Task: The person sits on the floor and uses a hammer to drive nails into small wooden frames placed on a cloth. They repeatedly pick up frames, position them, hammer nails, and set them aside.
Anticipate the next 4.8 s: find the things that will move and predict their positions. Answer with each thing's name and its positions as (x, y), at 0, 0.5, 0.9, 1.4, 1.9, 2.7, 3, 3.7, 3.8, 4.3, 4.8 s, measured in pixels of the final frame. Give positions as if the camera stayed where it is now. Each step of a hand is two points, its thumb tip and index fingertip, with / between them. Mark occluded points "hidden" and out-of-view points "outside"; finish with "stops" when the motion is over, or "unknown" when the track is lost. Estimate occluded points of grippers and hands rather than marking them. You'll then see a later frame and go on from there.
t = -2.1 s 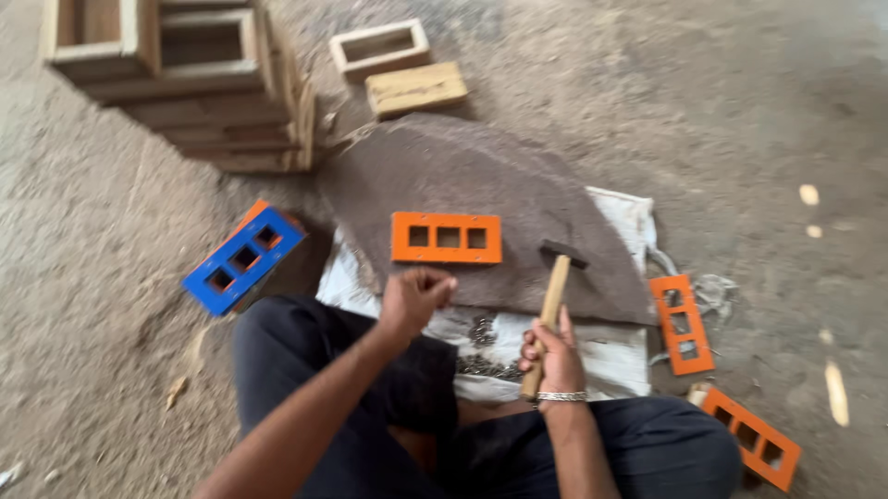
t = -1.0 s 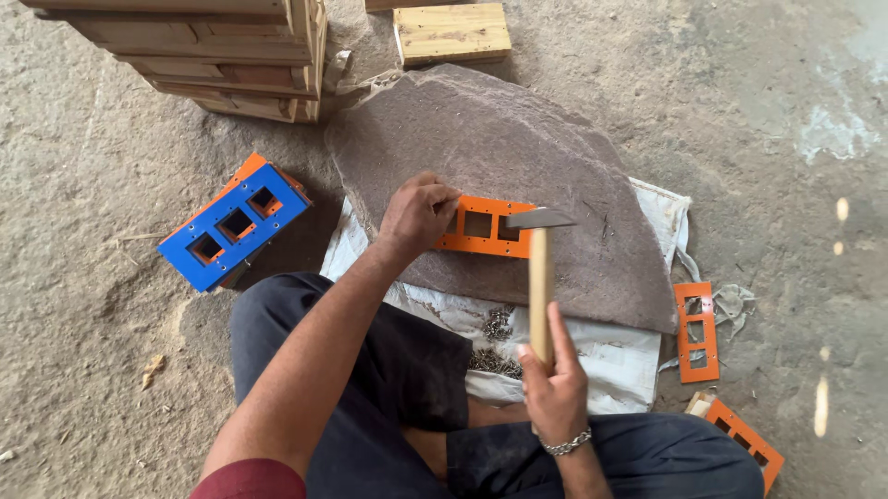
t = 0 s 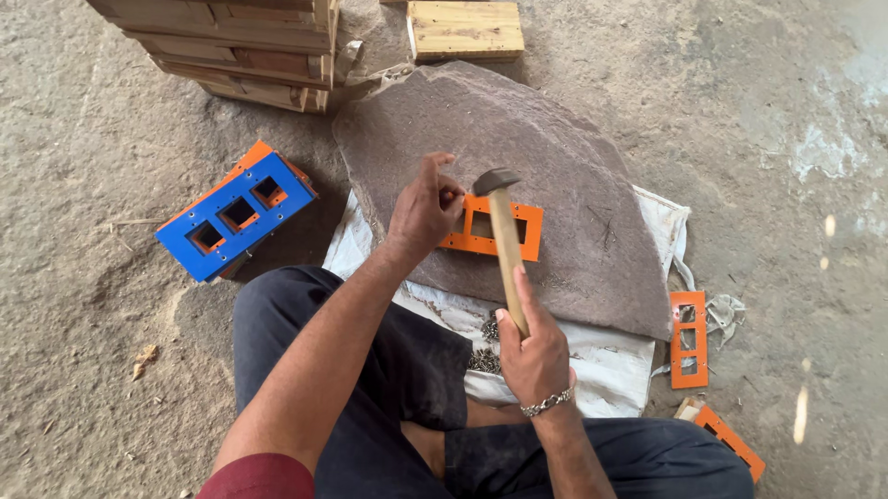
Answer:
wooden-handled hammer: (509, 252) (509, 254) (512, 251) (509, 254) (526, 245) (551, 278) (561, 299) (538, 298) (536, 299) (527, 296) (520, 296)
wooden box with orange faceplate: (484, 227) (484, 227) (485, 228) (484, 225) (485, 225) (484, 226) (468, 198) (454, 215) (463, 226) stops
left hand: (459, 196)/(448, 158) (456, 196)/(444, 157) (456, 195)/(444, 157) (457, 195)/(443, 155) (451, 195)/(440, 154) (462, 209)/(459, 163) (457, 238)/(454, 172) (434, 235)/(457, 184) (452, 250)/(471, 195) (469, 341)/(471, 335) (477, 322)/(468, 317)
right hand: (498, 313)/(521, 265) (498, 314)/(521, 266) (498, 308)/(523, 262) (498, 315)/(522, 269) (524, 313)/(549, 264) (532, 336)/(562, 295) (534, 337)/(571, 301) (517, 320)/(551, 290) (515, 320)/(550, 290) (505, 321)/(540, 287) (498, 319)/(533, 283)

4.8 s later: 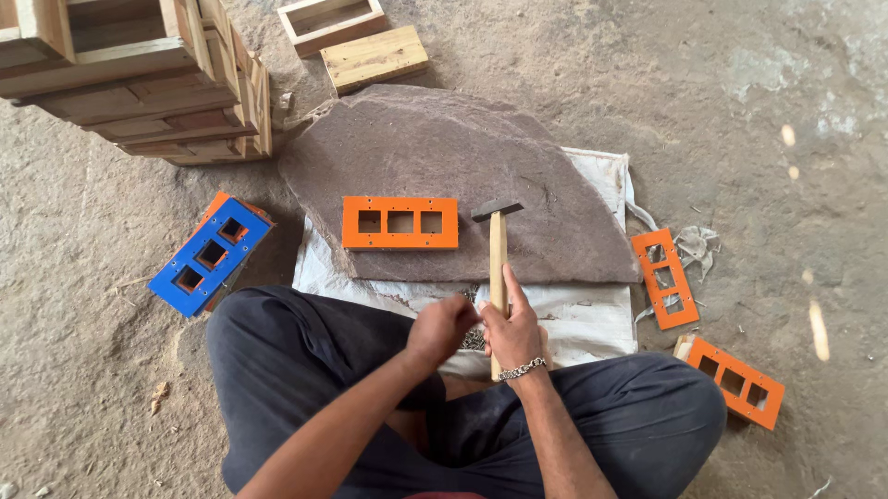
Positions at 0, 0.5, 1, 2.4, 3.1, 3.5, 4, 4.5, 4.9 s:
wooden-handled hammer: (498, 280) (497, 280) (501, 282) (484, 262) (483, 254) (522, 268) (516, 278) stops
left hand: (473, 318)/(464, 316) (418, 206)/(419, 205) (434, 213)/(436, 209) (443, 213)/(425, 178) (430, 206)/(420, 182) (454, 230)/(447, 208) (473, 341)/(472, 340) (407, 241)/(408, 239) (377, 208)/(377, 202)
right hand: (481, 306)/(509, 266) (479, 307)/(508, 268) (484, 316)/(513, 277) (490, 318)/(499, 271) (491, 307)/(499, 266) (511, 313)/(539, 270) (500, 301)/(530, 266) (501, 303)/(531, 267) (505, 309)/(538, 274)

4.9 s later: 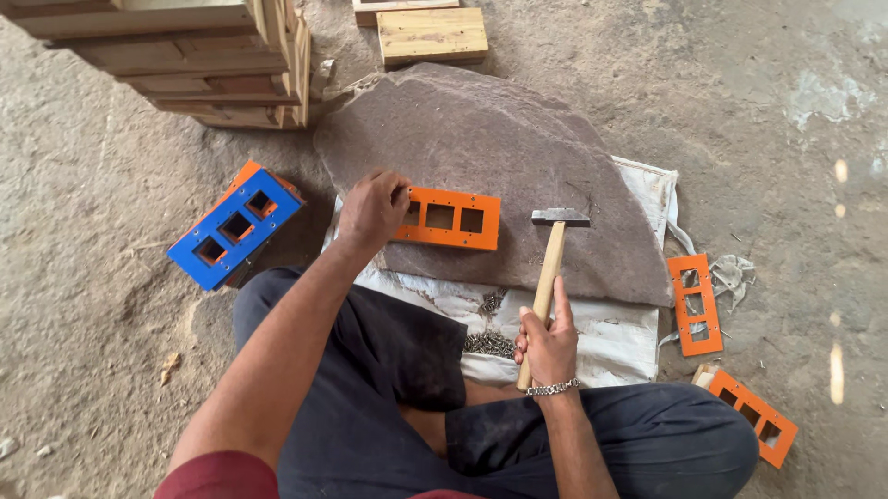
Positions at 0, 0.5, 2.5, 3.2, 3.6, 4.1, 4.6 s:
wooden-handled hammer: (545, 287) (538, 285) (474, 244) (505, 277) (527, 271) stops
wooden box with orange faceplate: (440, 218) (441, 217) (452, 217) (433, 211) (630, 290) outside (678, 445)
left hand: (405, 191)/(405, 185) (416, 195)/(415, 190) (408, 192)/(397, 170) (402, 236)/(419, 171) (546, 320)/(563, 228) (475, 328)/(474, 301) (429, 336)/(429, 318)
right hand: (524, 312)/(560, 279) (519, 322)/(553, 283) (483, 296)/(491, 253) (482, 293)/(517, 273) (576, 287)/(578, 281) outside (635, 430)/(686, 432)

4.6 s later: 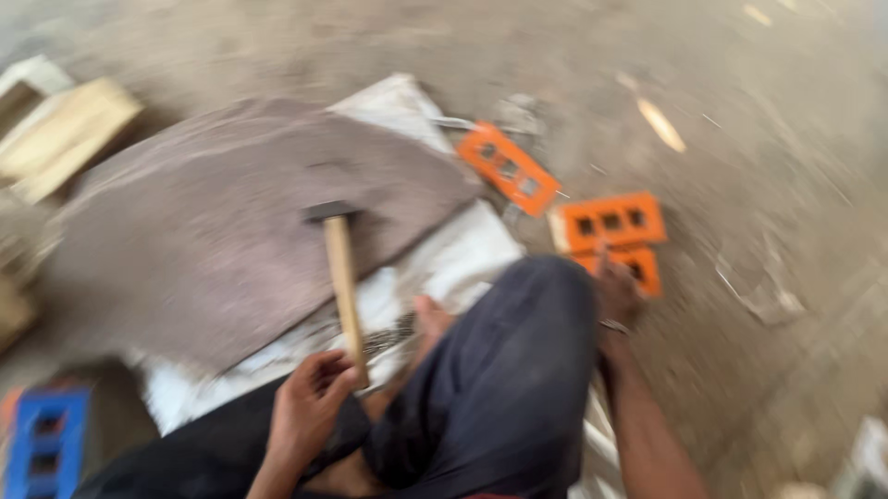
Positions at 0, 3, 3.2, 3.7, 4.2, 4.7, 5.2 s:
wooden-handled hammer: (343, 281) (343, 281) (361, 276) (296, 296) (352, 276) (229, 379) (318, 292)
plain wooden box: (67, 139) (222, 300) (209, 298) (184, 325) (184, 325) (261, 268) (253, 272)
left hand: (352, 372)/(344, 355) (242, 295)/(222, 280) (223, 272)/(212, 267) (246, 296)/(236, 282) (249, 294)/(236, 278) (282, 277)/(249, 262) (287, 268)/(269, 260)
right hand: (585, 284)/(619, 254) (398, 295)/(402, 261) (388, 298)/(405, 274) (399, 302)/(398, 257) (421, 299)/(431, 250) (384, 342)/(377, 286) (395, 289)/(399, 261)

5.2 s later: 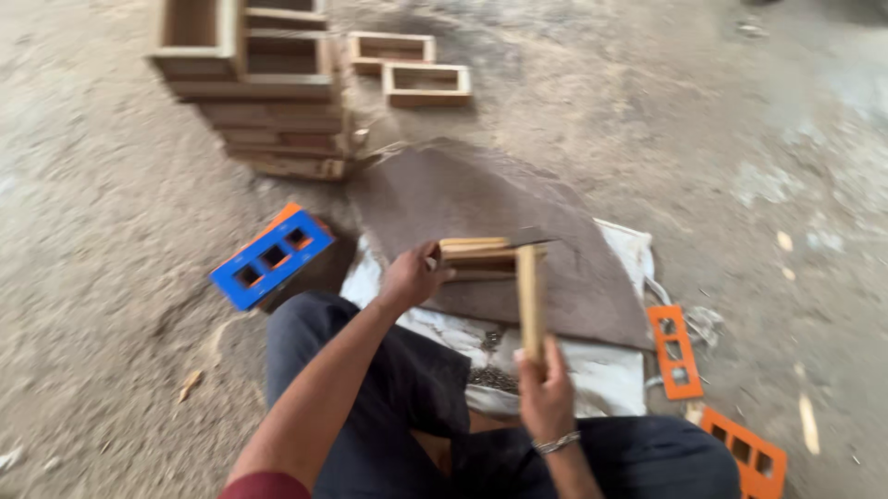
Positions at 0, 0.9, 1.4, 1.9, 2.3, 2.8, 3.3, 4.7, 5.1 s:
plain wooden box: (488, 258) (472, 265) (472, 265) (455, 277) (457, 272) (457, 268) (455, 259) stops
blue three-hole faceplate: (272, 258) (306, 232) (460, 258) (453, 265) (457, 264) (458, 260) (456, 252) stops
left hand: (450, 271)/(439, 256) (313, 265)/(290, 217) (441, 293)/(448, 238) (427, 297)/(392, 256) (412, 308)/(395, 233) (398, 289)/(404, 247) (450, 311)/(442, 280) (465, 347)/(472, 338) (452, 236)/(455, 231)
right hand: (520, 350)/(531, 335) (505, 330)/(528, 324) (510, 325)/(556, 313) (457, 304)/(509, 268) (491, 307)/(500, 236) (503, 295)/(489, 229) (513, 331)/(549, 294) (508, 336)/(518, 321) (503, 339)/(513, 326)

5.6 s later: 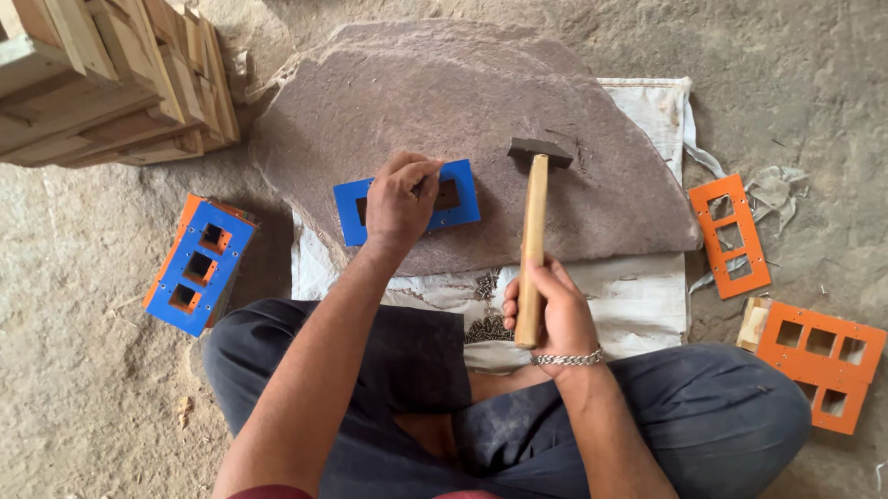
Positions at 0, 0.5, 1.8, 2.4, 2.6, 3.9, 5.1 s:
wooden-handled hammer: (533, 236) (516, 233) (493, 238) (501, 228) (515, 212) (565, 251) (558, 250)
plain wooden box: (409, 209) (414, 210) (422, 206) (432, 205) (433, 203) (430, 198) (450, 185)
blue three-hole faceplate: (407, 202) (412, 201) (421, 199) (429, 197) (430, 195) (427, 188) (448, 176)
left hand: (436, 173)/(438, 165) (451, 168)/(452, 164) (448, 171)/(423, 126) (442, 166)/(429, 146) (442, 166)/(433, 146) (387, 227)/(375, 144) (513, 300)/(504, 295)
right hand: (532, 261)/(521, 252) (519, 292)/(549, 240) (515, 288)/(533, 236) (527, 280)/(544, 230) (534, 275)/(569, 234) (563, 265)/(584, 227) (549, 251)/(564, 217)

